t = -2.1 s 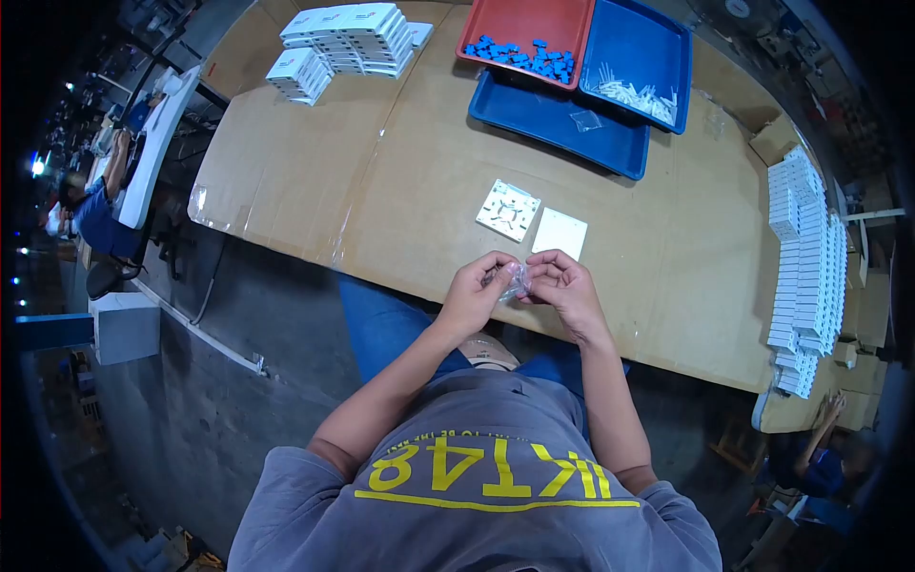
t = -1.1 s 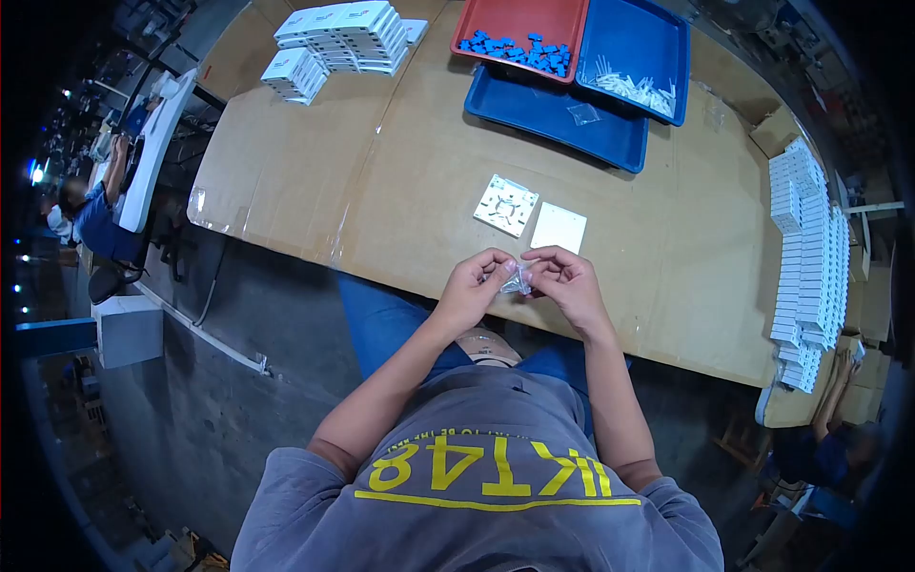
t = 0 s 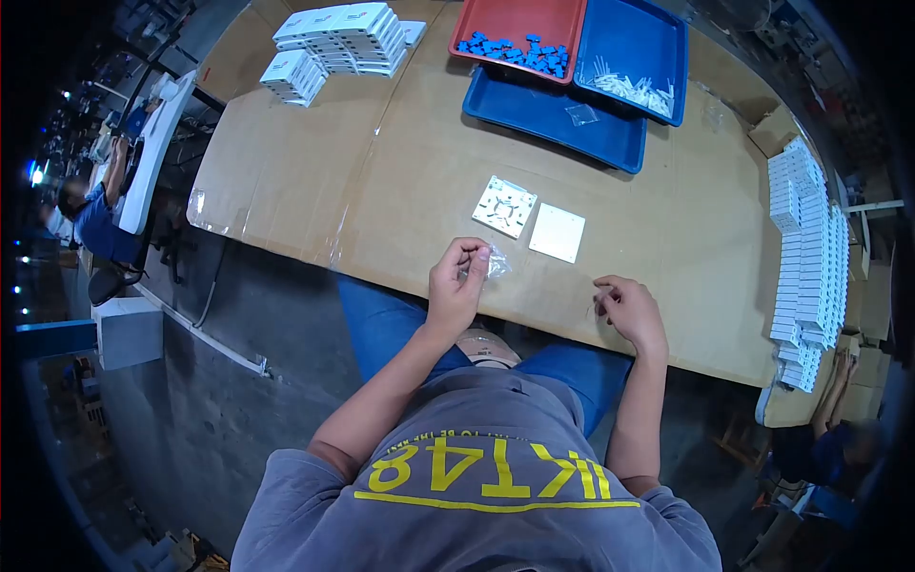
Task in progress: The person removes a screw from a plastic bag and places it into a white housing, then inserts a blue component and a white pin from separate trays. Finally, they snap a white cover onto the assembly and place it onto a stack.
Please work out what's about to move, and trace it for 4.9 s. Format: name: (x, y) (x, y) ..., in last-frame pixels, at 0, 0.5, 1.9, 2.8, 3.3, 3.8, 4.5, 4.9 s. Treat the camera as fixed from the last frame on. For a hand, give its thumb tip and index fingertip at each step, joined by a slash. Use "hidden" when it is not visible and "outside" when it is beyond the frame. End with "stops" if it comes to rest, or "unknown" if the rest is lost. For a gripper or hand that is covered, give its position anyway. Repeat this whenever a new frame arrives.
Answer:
small clear plastic bag: (493, 265) (518, 275) (520, 263) (492, 267) (488, 258) (496, 269) (506, 275) (507, 271)
left hand: (486, 252)/(487, 250) (509, 263)/(508, 256) (527, 280)/(522, 245) (486, 237)/(516, 247) (480, 229)/(513, 240) (486, 242)/(517, 257) (496, 246)/(528, 261) (497, 244)/(528, 259)
right hand: (602, 294)/(600, 286) (548, 288)/(544, 275) (540, 258)/(526, 271) (559, 270)/(558, 259) (612, 344)/(619, 334) (633, 169)/(631, 158) (593, 79)/(595, 72) (591, 73)/(595, 69)

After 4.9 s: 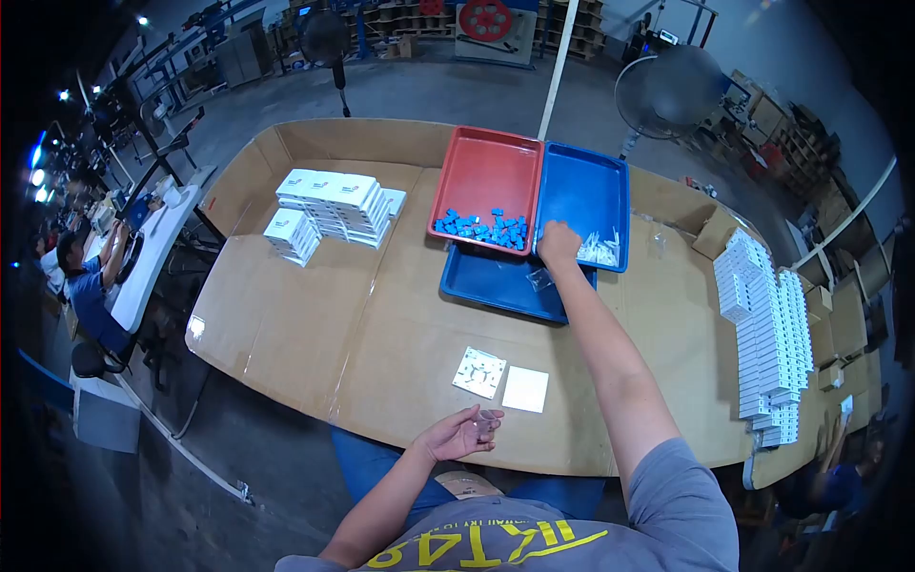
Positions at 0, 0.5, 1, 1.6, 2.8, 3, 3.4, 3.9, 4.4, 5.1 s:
small white pin: hidden (561, 215) (507, 405) (485, 424) hidden hidden hidden hidden hidden hidden
small white pin: hidden hidden hidden hidden hidden hidden hidden (573, 226) (526, 401) (487, 421)
right hand: (547, 238)/(550, 233) (562, 210)/(557, 211) (514, 398)/(515, 392) (485, 420)/(481, 421) (560, 282)/(560, 279) (573, 249)/(569, 245) (563, 244)/(558, 242) (577, 232)/(572, 229) (532, 398)/(532, 392) (494, 420)/(492, 416)

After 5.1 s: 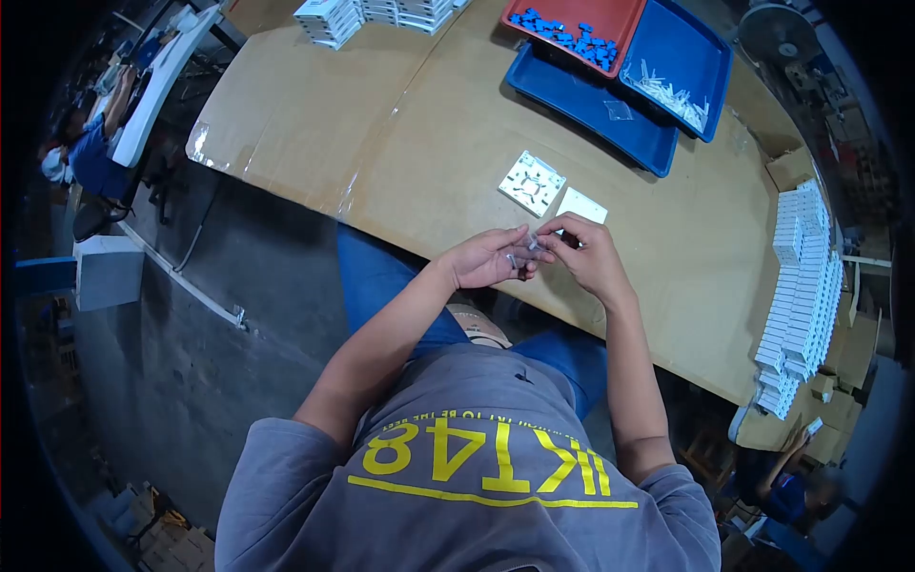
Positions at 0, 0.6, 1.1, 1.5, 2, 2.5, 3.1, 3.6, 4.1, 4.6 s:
small white pin: hidden hidden hidden hidden hidden hidden hidden (672, 47) (582, 192) (537, 234)
right hand: (546, 241)/(544, 235) (529, 238)/(522, 239) (522, 233)/(515, 242) (521, 235)/(515, 250) (634, 124)/(631, 124) (648, 81)/(652, 84) (645, 81)/(656, 83) (681, 48)/(678, 49) (593, 196)/(595, 190) (550, 238)/(547, 233)

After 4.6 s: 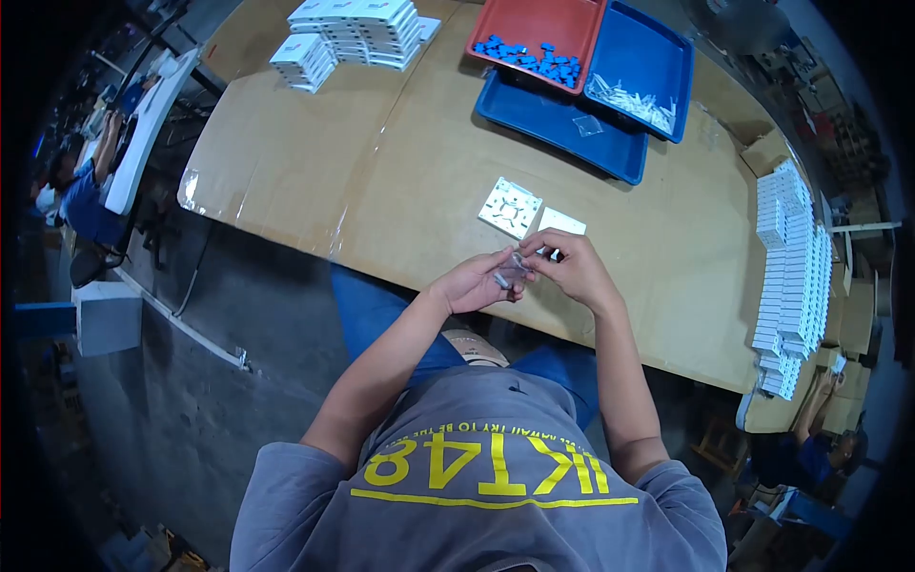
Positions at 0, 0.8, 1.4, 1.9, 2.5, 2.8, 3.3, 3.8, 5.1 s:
small clear plastic bag: (510, 273) (508, 270) (511, 268) (513, 270) (512, 270) (510, 269) (510, 278) (512, 278) (530, 262)
small white pin: hidden hidden hidden hidden (682, 116) (537, 253) (522, 266) hidden hidden
left hand: (506, 246)/(529, 262) (500, 247)/(522, 260) (500, 238)/(537, 259) (508, 246)/(539, 259) (508, 245)/(538, 260) (503, 244)/(533, 260) (509, 251)/(531, 266) (512, 247)/(534, 262) (516, 249)/(518, 242)
right hand: (530, 260)/(527, 255) (510, 250)/(503, 259) (594, 152)/(591, 151) (648, 115)/(653, 119) (681, 118)/(680, 115) (546, 250)/(546, 244) (530, 263)/(529, 259) (520, 281)/(512, 275) (544, 259)/(545, 253)

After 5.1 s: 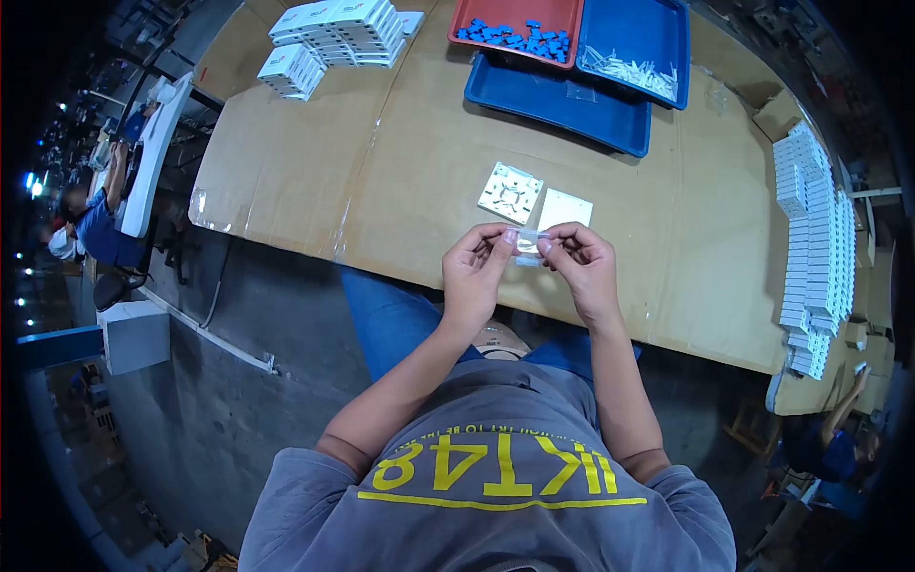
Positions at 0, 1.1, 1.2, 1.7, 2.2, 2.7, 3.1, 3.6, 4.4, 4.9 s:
left hand: (510, 235)/(513, 228) (513, 242)/(511, 233) (513, 242)/(511, 230) (520, 242)/(520, 232) (524, 252)/(524, 241) (500, 244)/(511, 248) (505, 250)/(506, 243) (513, 262)/(513, 246) (499, 248)/(498, 234) (497, 253)/(509, 246)
right hand: (541, 243)/(542, 237) (533, 243)/(534, 234) (534, 244)/(535, 235) (536, 243)/(535, 236) (540, 252)/(537, 247) (540, 267)/(532, 252) (528, 265)/(527, 230) (526, 258)/(526, 225) (525, 253)/(526, 225) (530, 251)/(525, 243)

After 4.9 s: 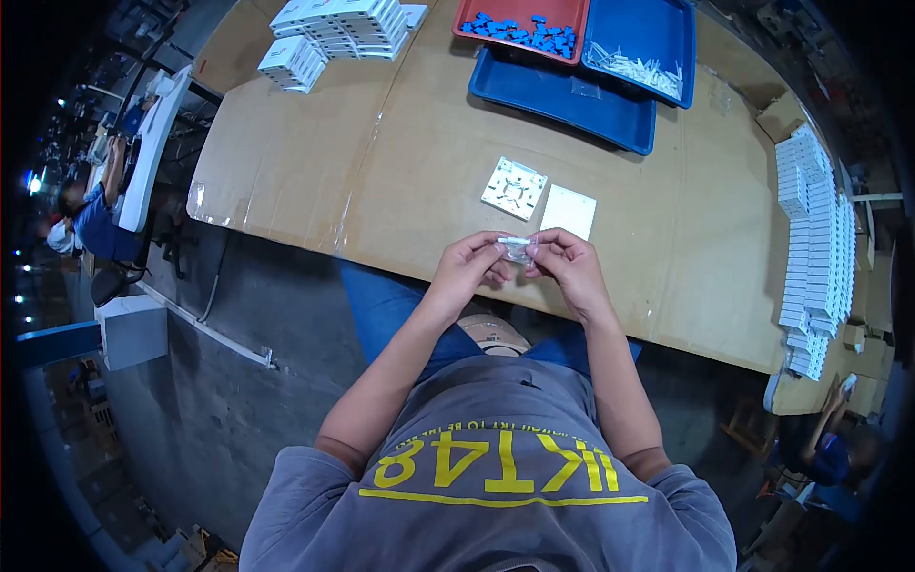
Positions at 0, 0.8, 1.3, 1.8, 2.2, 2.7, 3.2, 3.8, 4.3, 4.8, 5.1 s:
small clear plastic bag: (515, 250) (513, 240) (513, 191) stops
small blue component: hidden hidden hidden hidden hidden hidden hidden (562, 25) outside outside (634, 15)
left hand: (501, 250)/(513, 242) (499, 232)/(502, 228) (499, 189)/(497, 182) (499, 201)/(499, 189) (504, 211)/(506, 194) (503, 211)/(508, 192) (501, 210)/(508, 190) (504, 208)/(494, 159) stops
right hand: (534, 248)/(529, 239) (534, 241)/(523, 235) (531, 194)/(530, 187) (527, 201)/(530, 197) (531, 202)/(531, 201) (530, 199)/(534, 199) (529, 192)/(536, 197) (569, 27)/(569, 17) (569, 10)/outside outside (638, 27)/(657, 14)

